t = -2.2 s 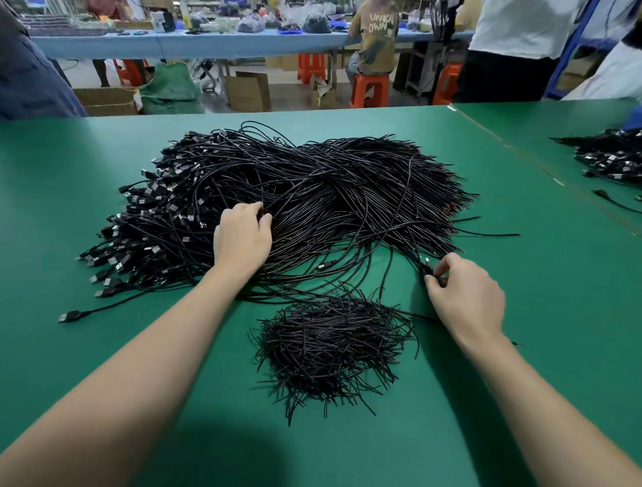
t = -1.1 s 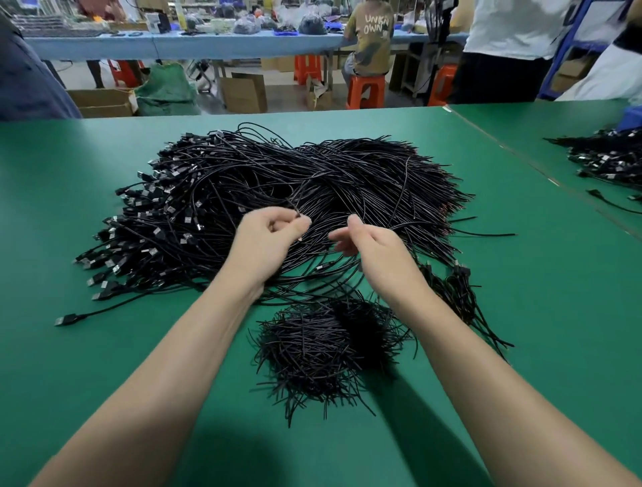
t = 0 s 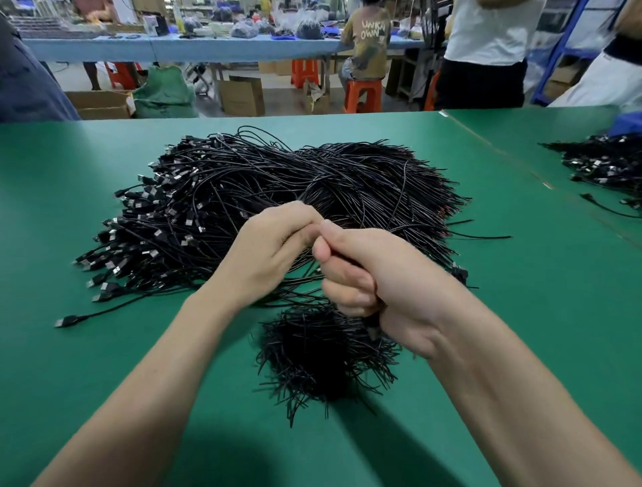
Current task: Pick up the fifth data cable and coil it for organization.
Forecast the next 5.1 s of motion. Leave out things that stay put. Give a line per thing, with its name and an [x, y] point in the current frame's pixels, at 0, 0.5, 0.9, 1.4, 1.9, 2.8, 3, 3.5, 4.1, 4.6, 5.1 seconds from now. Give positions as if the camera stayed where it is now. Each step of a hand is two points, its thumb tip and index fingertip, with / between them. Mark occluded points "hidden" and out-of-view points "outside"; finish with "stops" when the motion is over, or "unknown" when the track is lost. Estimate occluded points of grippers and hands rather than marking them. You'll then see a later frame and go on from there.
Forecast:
black USB data cable: [336, 251] [359, 227] [370, 230] [376, 240] [355, 207] [363, 255] [401, 224] [353, 274] [350, 238] [329, 269] [344, 274]
left hand: [316, 220]/[323, 235] [337, 204]/[342, 202] [359, 210]/[364, 207] [348, 252]/[363, 274] [329, 235]/[327, 250] [329, 191]/[327, 221] [356, 242]/[368, 263] [330, 208]/[322, 224] [333, 250]/[324, 256] [322, 244]/[334, 227] [324, 225]/[324, 237]
right hand: [323, 222]/[321, 256] [350, 214]/[368, 257] [363, 213]/[389, 268] [373, 183]/[333, 194] [350, 181]/[328, 190] [344, 219]/[336, 270] [413, 156]/[378, 161] [342, 234]/[319, 292] [339, 225]/[344, 247] [313, 270]/[296, 295] [328, 243]/[327, 255]

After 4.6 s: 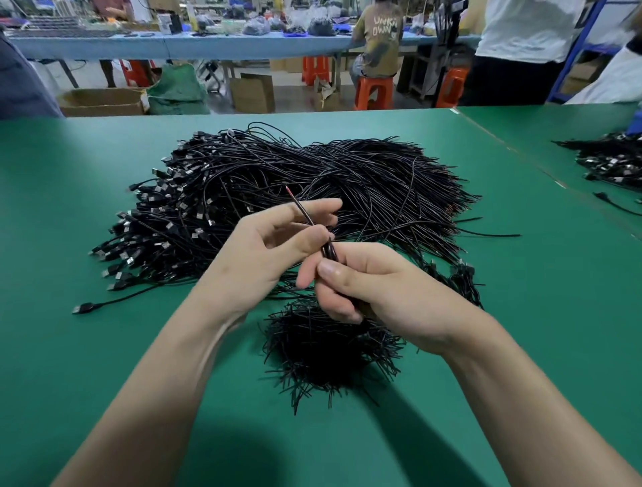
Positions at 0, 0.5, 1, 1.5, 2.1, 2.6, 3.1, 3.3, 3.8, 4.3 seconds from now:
black USB data cable: [333, 259] [349, 264] [345, 244] [339, 226] [331, 228] [365, 240] [368, 245] [365, 247] [355, 212] [350, 196]
black twist tie: hidden hidden hidden hidden hidden hidden [298, 300] [308, 276] [347, 225] [342, 210]
left hand: [327, 235]/[339, 218] [329, 217]/[329, 228] [337, 213]/[342, 219] [356, 210]/[347, 239] [344, 221]/[352, 221] [324, 300]/[295, 310] [295, 292]/[288, 306] [308, 266]/[310, 274] [345, 216]/[359, 220] [341, 224]/[346, 207]
right hand: [318, 260]/[301, 283] [333, 234]/[332, 246] [337, 243]/[319, 271] [357, 236]/[345, 227] [344, 242]/[331, 254] [369, 246]/[370, 278] [374, 252]/[374, 285] [370, 256]/[372, 289] [359, 216]/[364, 250] [354, 201]/[346, 237]

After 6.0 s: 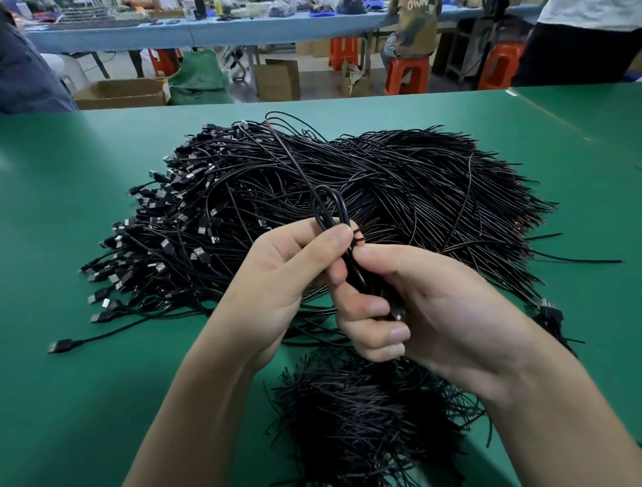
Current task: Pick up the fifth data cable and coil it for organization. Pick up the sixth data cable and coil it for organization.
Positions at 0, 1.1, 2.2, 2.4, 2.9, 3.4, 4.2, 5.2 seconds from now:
black USB data cable: [349, 251] [361, 244] [384, 240] [384, 235] [374, 254] [391, 266] [505, 328] [482, 336]
black twist tie: [356, 239] [373, 234] [389, 234] [386, 240] [380, 242] hidden hidden hidden
left hand: [340, 229]/[347, 264] [372, 237]/[382, 265] [393, 259]/[381, 224] [385, 261]/[381, 210] [375, 248]/[377, 235] [360, 254]/[391, 243] [306, 257]/[302, 231] [309, 246]/[319, 239]
right hand: [343, 243]/[349, 294] [377, 222]/[379, 235] [397, 211]/[396, 228] [394, 216]/[395, 230] [385, 223]/[386, 236] [374, 241]/[380, 249] [473, 312]/[508, 302] [457, 306]/[487, 302]

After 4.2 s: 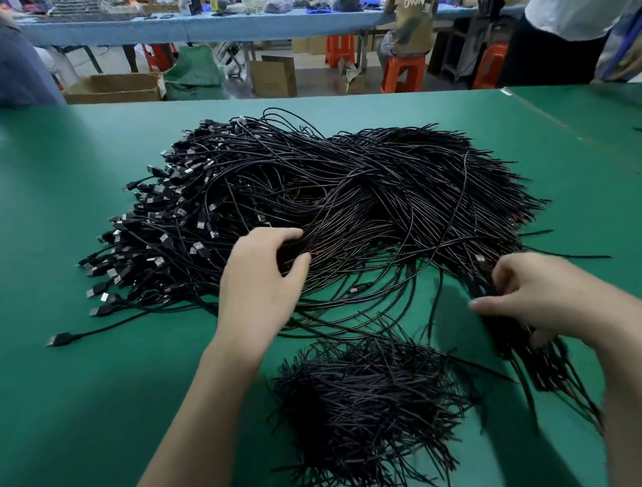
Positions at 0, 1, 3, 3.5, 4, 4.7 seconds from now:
black USB data cable: [499, 319] [476, 328] hidden hidden hidden hidden
black USB data cable: hidden [317, 231] [435, 176] [412, 210] [389, 236] [365, 265]
left hand: [305, 251]/[301, 225] [309, 240]/[318, 232] [303, 204]/[337, 215] [382, 252]/[367, 274] [345, 203]/[374, 216] [339, 208]/[340, 231]
right hand: [467, 305]/[502, 294] [453, 298]/[482, 295] [472, 175]/[477, 240] [405, 178]/[370, 175] [382, 210]/[361, 252] [354, 226]/[329, 297]

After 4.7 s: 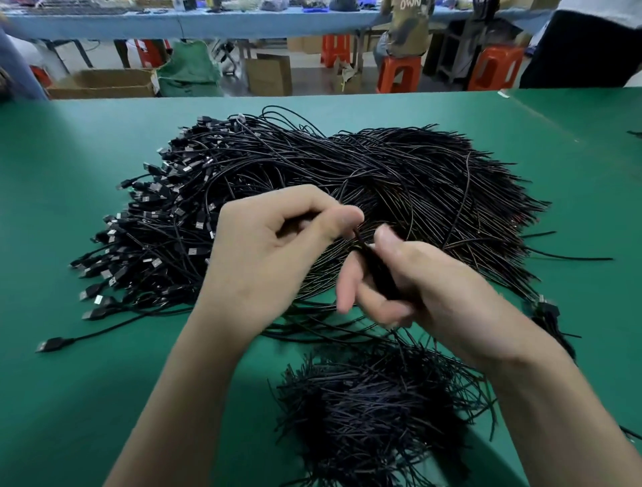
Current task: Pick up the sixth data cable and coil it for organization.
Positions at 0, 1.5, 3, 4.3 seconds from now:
black USB data cable: [379, 269] [379, 255] [370, 260] [367, 218]
left hand: [352, 209]/[352, 234] [362, 231]/[372, 202] [350, 210]/[362, 209] [362, 208]/[379, 218]
right hand: [368, 228]/[341, 303] [367, 247]/[347, 281] [358, 242]/[344, 292] [370, 227]/[372, 264]

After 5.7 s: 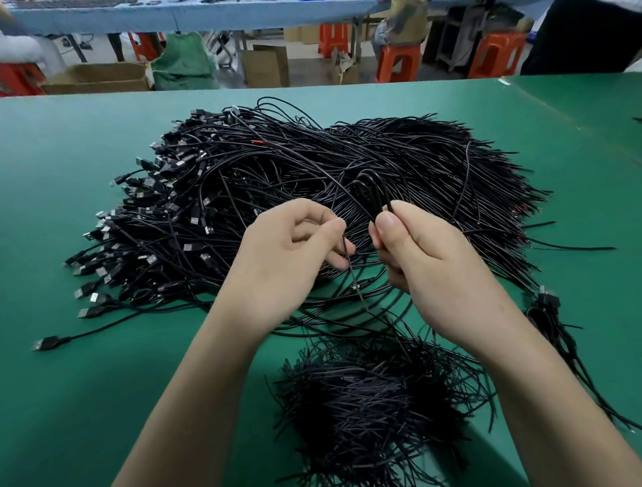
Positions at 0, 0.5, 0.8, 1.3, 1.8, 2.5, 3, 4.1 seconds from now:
black USB data cable: [376, 209] [358, 216] [399, 196] [408, 190] [370, 201] [364, 221] [376, 240] [367, 239]
black twist tie: [348, 261] [341, 241] [369, 216] [388, 228] [366, 216] [375, 221] [388, 231] [389, 237]
left hand: [335, 223]/[343, 235] [335, 204]/[347, 221] [358, 204]/[375, 239] [378, 231]/[391, 219] [356, 217]/[368, 213] [356, 230]/[359, 225] [368, 238]/[379, 249] [362, 240]/[367, 252]
right hand: [379, 214]/[380, 255] [359, 220]/[353, 263] [395, 194]/[377, 232] [406, 190]/[383, 227] [378, 205]/[384, 238] [365, 221]/[365, 264] [376, 235]/[371, 278] [369, 245]/[360, 278]

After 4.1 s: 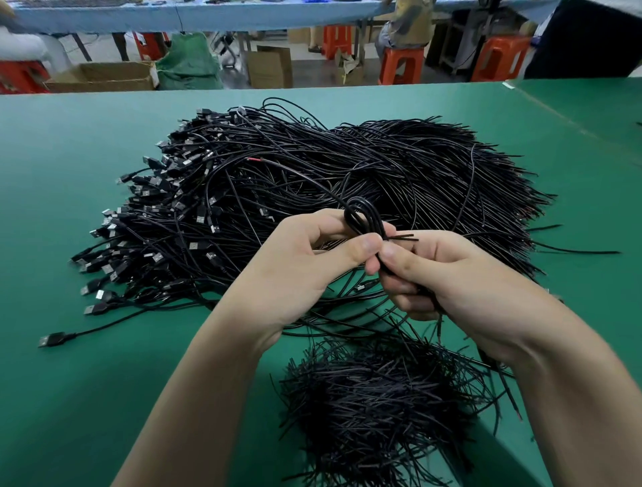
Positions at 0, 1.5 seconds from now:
black USB data cable: [375, 239] [378, 222]
black twist tie: [397, 238] [394, 216]
left hand: [370, 240]/[374, 252] [379, 227]/[378, 234]
right hand: [376, 245]/[368, 278] [392, 224]/[404, 225]

